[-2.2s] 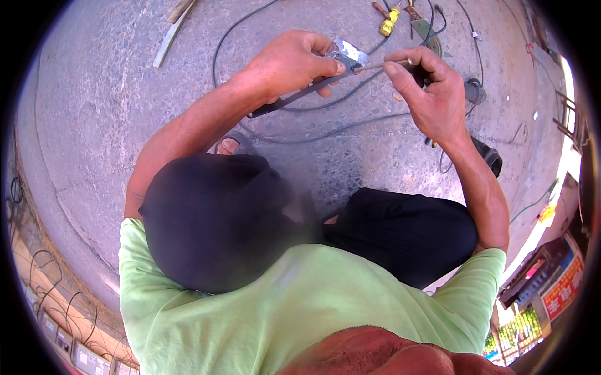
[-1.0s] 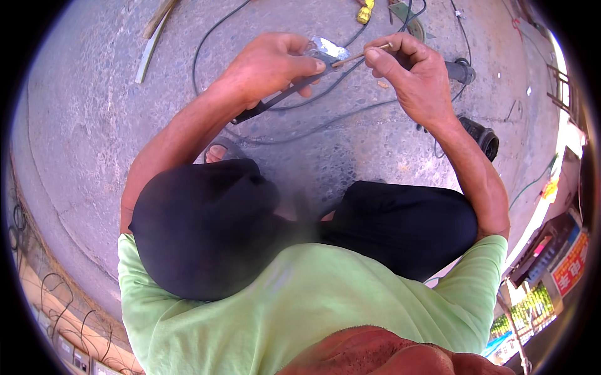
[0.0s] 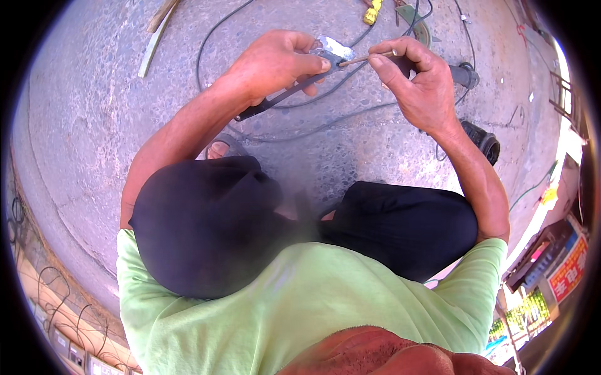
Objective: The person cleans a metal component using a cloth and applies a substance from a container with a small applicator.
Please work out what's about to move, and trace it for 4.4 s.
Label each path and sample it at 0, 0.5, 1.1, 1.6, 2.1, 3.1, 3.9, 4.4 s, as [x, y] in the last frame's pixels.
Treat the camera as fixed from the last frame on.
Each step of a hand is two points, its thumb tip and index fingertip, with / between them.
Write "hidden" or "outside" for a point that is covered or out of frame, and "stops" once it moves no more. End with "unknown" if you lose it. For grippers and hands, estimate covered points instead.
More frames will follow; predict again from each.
long rusty nail: [366, 58] [357, 67] [354, 75] [380, 61] [380, 61] [345, 64] [338, 69] [335, 72]
left hand: [325, 65]/[317, 66] [325, 67]/[320, 68] [328, 68]/[321, 67] [326, 68]/[320, 68] [329, 70]/[320, 71] [333, 73]/[322, 73] [330, 75]/[323, 75] [331, 77]/[326, 77]
right hand: [375, 63]/[376, 52] [364, 72]/[366, 60] [359, 81]/[365, 69] [386, 64]/[393, 58] [386, 66]/[388, 55] [355, 67]/[359, 60] [354, 73]/[353, 66] [343, 76]/[348, 70]

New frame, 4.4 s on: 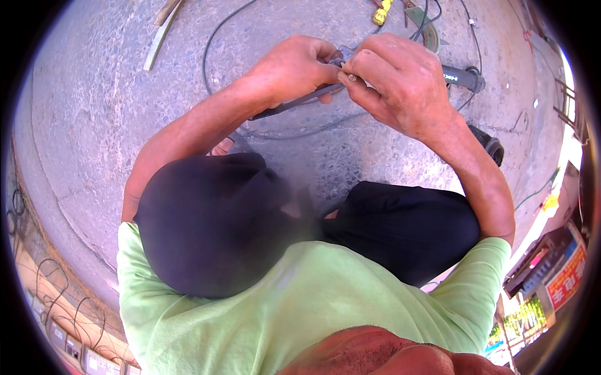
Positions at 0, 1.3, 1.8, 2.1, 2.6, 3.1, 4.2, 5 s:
black metal lever arm: [299, 99] [292, 94] [291, 89] [294, 92] [277, 100] [282, 94] stops
shiny metal plate: [345, 53] [335, 61] [331, 59] [334, 60] [312, 66] [318, 65] stops
long rusty nail: [347, 71] [414, 143] stops
awl with reddish-brown handle: hidden outside outside outside outside [530, 153] [506, 174] [506, 174]
left hand: [341, 76]/[335, 76] [326, 73]/[323, 74] [320, 70]/[318, 70] [323, 72]/[319, 73] [300, 79]/[298, 80] [308, 74]/[307, 75] stops
right hand: [354, 75]/[360, 69] [418, 136]/[420, 142] [420, 114]/[425, 114] [388, 21]/[389, 20] outside [529, 148]/[528, 147] [501, 171]/[503, 168] [501, 172]/[503, 171]

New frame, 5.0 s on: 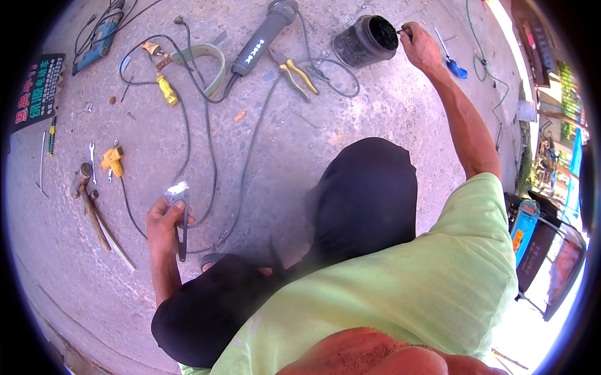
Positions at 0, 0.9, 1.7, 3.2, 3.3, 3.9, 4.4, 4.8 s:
shiny metal plate: [177, 190] [179, 190] [163, 183] [164, 194] stops
awl with reddish-brown handle: [404, 31] [405, 34] [121, 239] [138, 268] stops
right hand: [402, 33]/[405, 28] [403, 34]/[407, 31] [166, 160]/[152, 147] [181, 202]/[164, 216] [182, 202]/[165, 217] [183, 208]/[164, 220] stops

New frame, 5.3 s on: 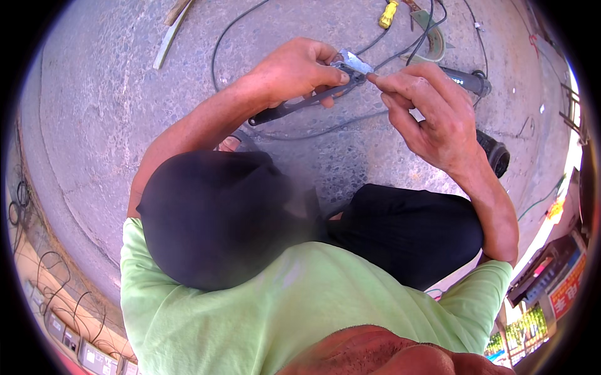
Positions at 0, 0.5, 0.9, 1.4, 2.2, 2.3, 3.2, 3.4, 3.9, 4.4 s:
black metal lever arm: [302, 102] [303, 103] [303, 103] [302, 103] [302, 102] [301, 103] [297, 105] [295, 103] [294, 100] [289, 80]
shiny metal plate: [354, 63] [355, 63] [355, 64] [355, 64] [354, 64] [353, 64] [351, 66] [342, 65] [335, 65] [327, 51]
awl with reddish-brown handle: [376, 80] [386, 77] [378, 80] [377, 85] [380, 82] [381, 82] [432, 75] [452, 78] [405, 150] [401, 161]
left hand: [346, 79]/[340, 78] [346, 79]/[341, 79] [347, 79]/[340, 79] [346, 79]/[339, 79] [345, 80]/[339, 77] [344, 80]/[338, 78] [339, 79]/[334, 81] [333, 78]/[331, 79] [327, 76]/[321, 79] [316, 59]/[317, 60]
right hand: [394, 96]/[388, 81] [401, 95]/[397, 79] [396, 98]/[389, 83] [401, 107]/[389, 95] [396, 98]/[389, 83] [395, 99]/[390, 79] [431, 83]/[434, 68] [454, 80]/[457, 80] [405, 149]/[402, 151] [395, 160]/[397, 157]

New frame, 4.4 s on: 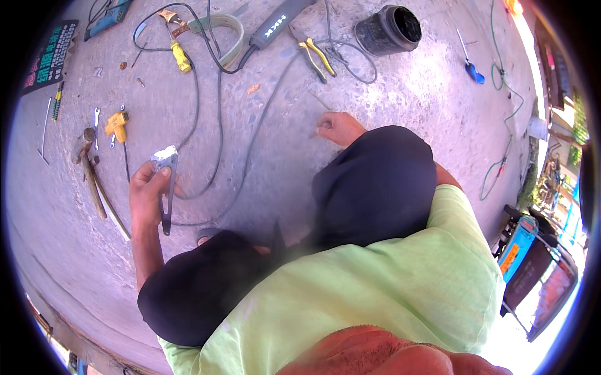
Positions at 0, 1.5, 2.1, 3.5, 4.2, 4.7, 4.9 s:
black metal lever arm: [169, 199] [169, 206] [169, 202] [169, 206] [173, 209] [171, 215] [172, 214]
shiny metal plate: [165, 155] [163, 163] [163, 159] [163, 160] [156, 157] [148, 167] [149, 166]
small thin metal applicator pin: hidden outside [419, 22] [401, 7] [133, 179] [140, 188] [139, 187]
left hand: [165, 170]/[169, 165] [164, 177]/[168, 172] [163, 174]/[169, 169] [164, 174]/[168, 171] [164, 176]/[169, 175] [158, 183]/[165, 177] [159, 182]/[166, 177]
right hand: [320, 131]/[322, 125] outside [426, 19]/[425, 16] [401, 3]/[402, 8] [136, 167]/[128, 162] [145, 176]/[135, 177] [144, 175]/[136, 176]

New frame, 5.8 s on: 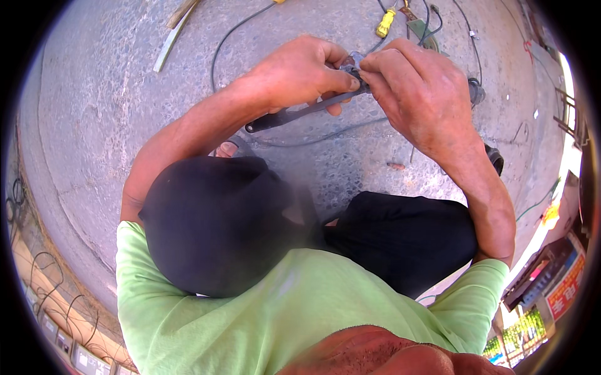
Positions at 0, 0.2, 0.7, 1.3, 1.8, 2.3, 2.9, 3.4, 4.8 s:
shiny metal plate: [354, 61] [353, 61] [359, 65] [362, 63] [363, 64] [361, 64] [365, 69] [365, 75] [381, 47]
small thin metal applicator pin: [357, 69] [356, 70] [372, 68] [380, 82] [375, 83] [371, 84] [394, 58] hidden hidden
left hand: [355, 85]/[348, 83] [353, 85]/[345, 84] [354, 83]/[346, 82] [354, 82]/[346, 80] [356, 81]/[345, 80] [356, 80]/[345, 83] [355, 86]/[347, 86] [354, 90]/[350, 86] [312, 122]/[316, 99]
right hand: [377, 77]/[383, 71] [376, 78]/[382, 71] [396, 72]/[401, 65] [399, 86]/[406, 82] [391, 88]/[400, 84] [386, 92]/[398, 87] [415, 63]/[409, 55] [385, 76]/[381, 84] [398, 52]/[392, 59]

